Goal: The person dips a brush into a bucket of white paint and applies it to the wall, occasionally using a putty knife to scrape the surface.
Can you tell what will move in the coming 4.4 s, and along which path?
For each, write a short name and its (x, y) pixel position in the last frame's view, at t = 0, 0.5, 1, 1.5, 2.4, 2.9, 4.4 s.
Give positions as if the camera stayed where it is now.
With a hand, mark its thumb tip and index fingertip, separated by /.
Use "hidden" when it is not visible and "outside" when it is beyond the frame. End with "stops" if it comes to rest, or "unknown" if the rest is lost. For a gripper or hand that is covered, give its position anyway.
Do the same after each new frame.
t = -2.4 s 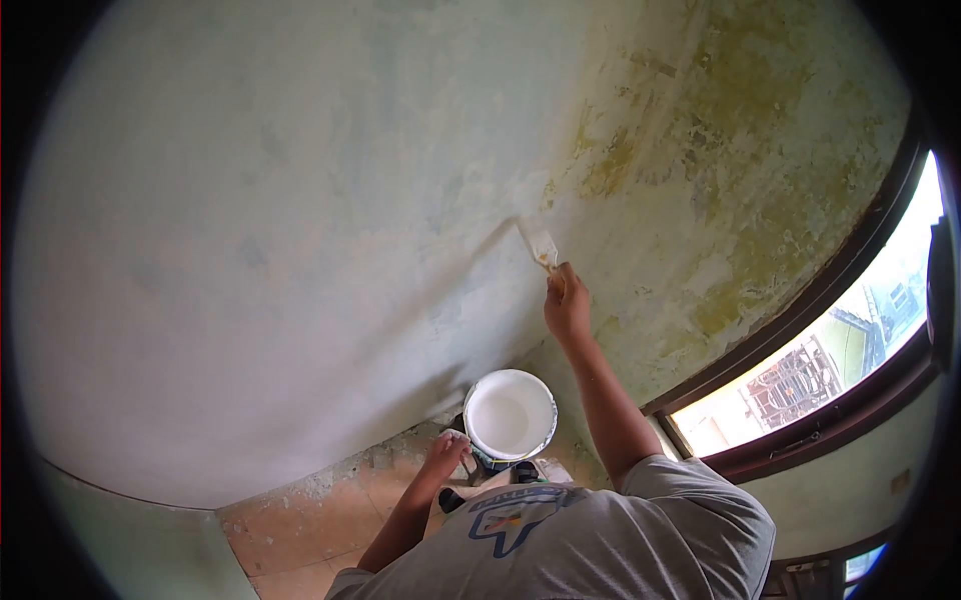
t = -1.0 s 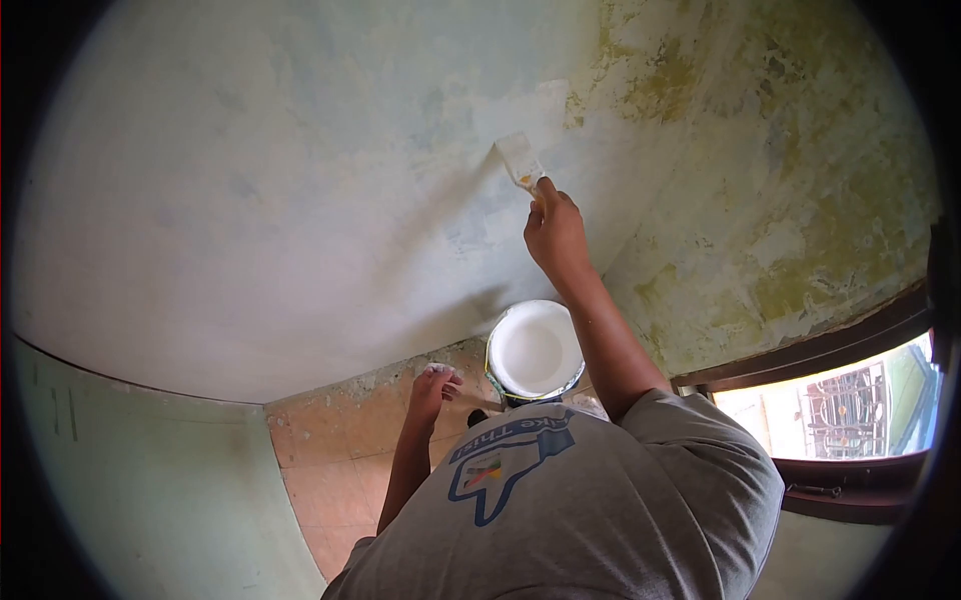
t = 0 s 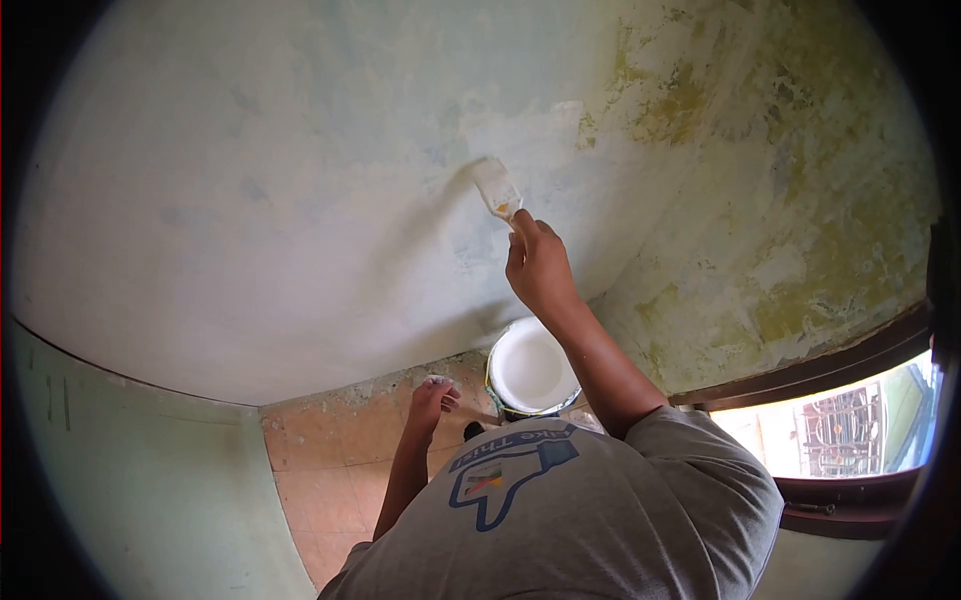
paintbrush with yellow handle: (503, 199) (469, 217) (459, 233) (452, 177) (506, 214) (520, 177) (550, 206)
right hand: (517, 239)/(517, 229) (486, 257)/(483, 243) (474, 269)/(475, 258) (467, 222)/(468, 210) (516, 249)/(529, 234) (530, 211)/(525, 211) (561, 228)/(563, 235)

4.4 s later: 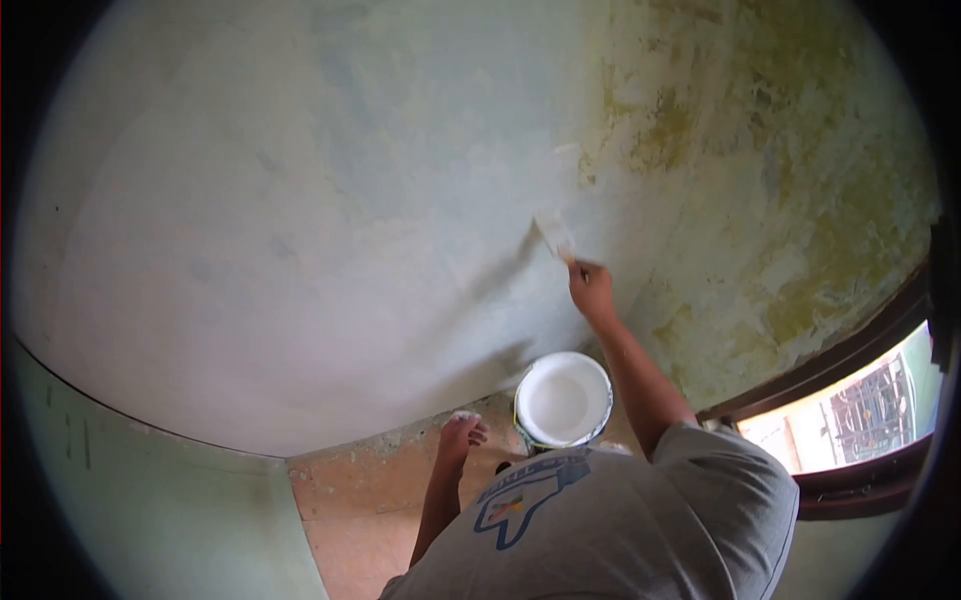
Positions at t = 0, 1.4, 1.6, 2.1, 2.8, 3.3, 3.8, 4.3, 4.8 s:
paintbrush with yellow handle: (560, 244) (482, 273) (519, 326) (544, 226) (571, 398) (566, 407) (565, 411) (562, 406) (589, 416)
left hand: (473, 418)/(477, 422) (459, 417)/(464, 420) (454, 418)/(460, 423) (468, 412)/(473, 417) (474, 413)/(482, 418) (474, 442)/(482, 444) (473, 467)/(479, 467) (468, 449)/(476, 450) (463, 405)/(483, 416)
right hand: (572, 264)/(575, 271) (491, 298)/(484, 306) (523, 342)/(517, 353) (549, 246)/(546, 254) (579, 406)/(578, 415) (573, 408)/(574, 408) (574, 412)/(575, 413) (571, 402)/(574, 402) (598, 409)/(600, 411)

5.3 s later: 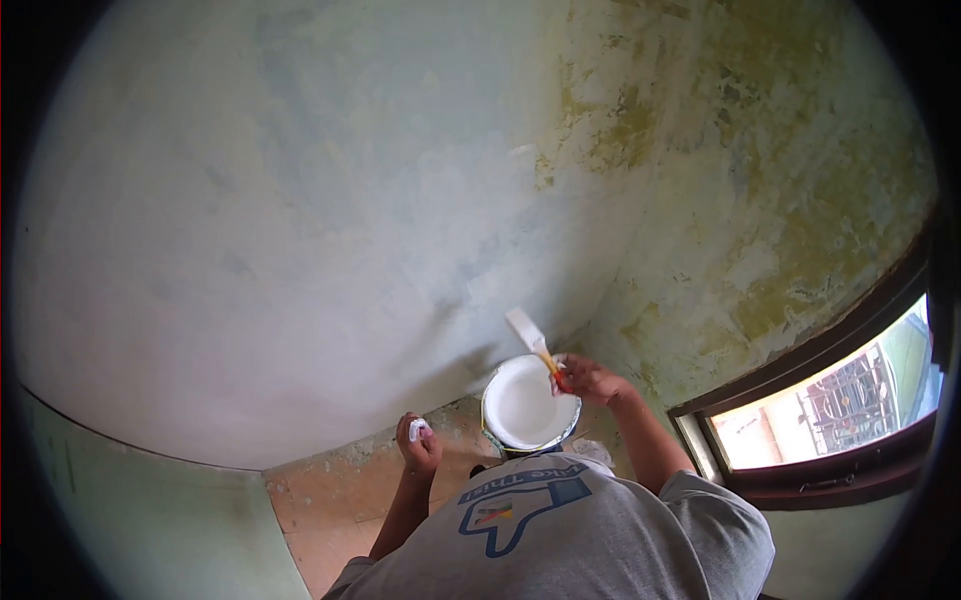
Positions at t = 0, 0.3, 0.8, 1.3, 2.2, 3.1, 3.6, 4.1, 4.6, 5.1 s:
paintbrush with yellow handle: (535, 342) (550, 209) (542, 182) (546, 194) (574, 212) (587, 179) (571, 174) (594, 198) (578, 202) (582, 197)
left hand: (427, 427)/(423, 425) (399, 423)/(403, 420) (438, 429)/(432, 440) (451, 426)/(449, 438) (454, 423)/(456, 433) (470, 426)/(471, 438) (466, 427)/(467, 438) (465, 424)/(467, 434) (467, 422)/(469, 432) (463, 418)/(464, 427)
right hand: (564, 381)/(552, 364) (562, 266)/(574, 247) (557, 227)/(559, 204) (562, 236)/(559, 216) (588, 256)/(587, 238) (598, 218)/(600, 210) (584, 213)/(586, 202) (606, 221)/(604, 215) (594, 226)/(596, 223) (595, 230)/(594, 227)

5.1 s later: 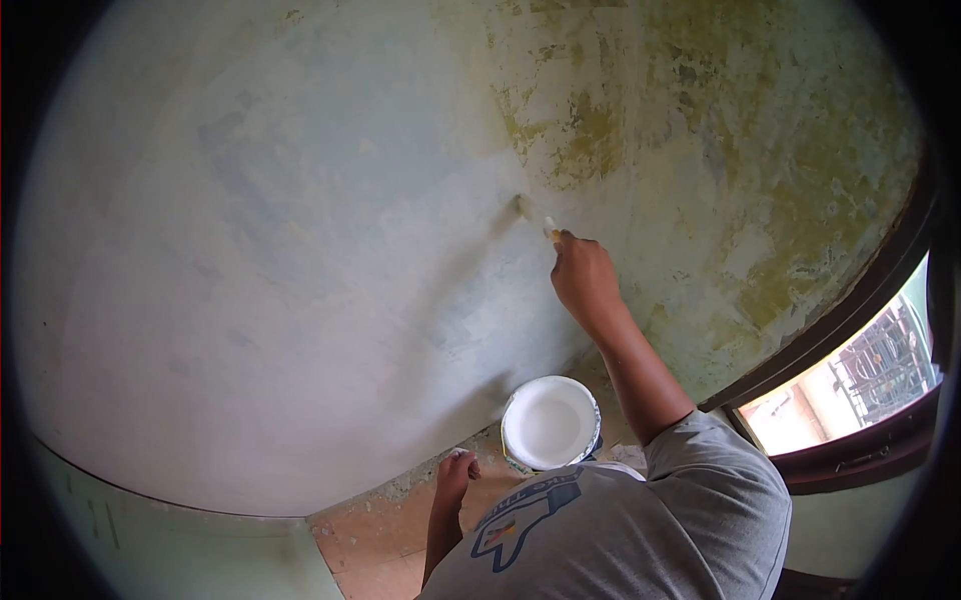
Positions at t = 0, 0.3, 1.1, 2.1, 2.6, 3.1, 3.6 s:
paintbrush with yellow handle: (545, 223) (525, 244) (551, 249) (549, 208) (554, 230) (550, 281) (491, 220)
left hand: (471, 452)/(474, 460) (468, 456)/(471, 464) (447, 474)/(451, 483) (456, 472)/(459, 480) (465, 468)/(468, 476) (485, 468)/(488, 476) (502, 485)/(508, 493)
right hand: (564, 255)/(563, 252) (552, 272)/(551, 270) (576, 279)/(573, 263) (570, 246)/(560, 222) (575, 260)/(567, 239) (567, 308)/(563, 294) (512, 244)/(507, 251)

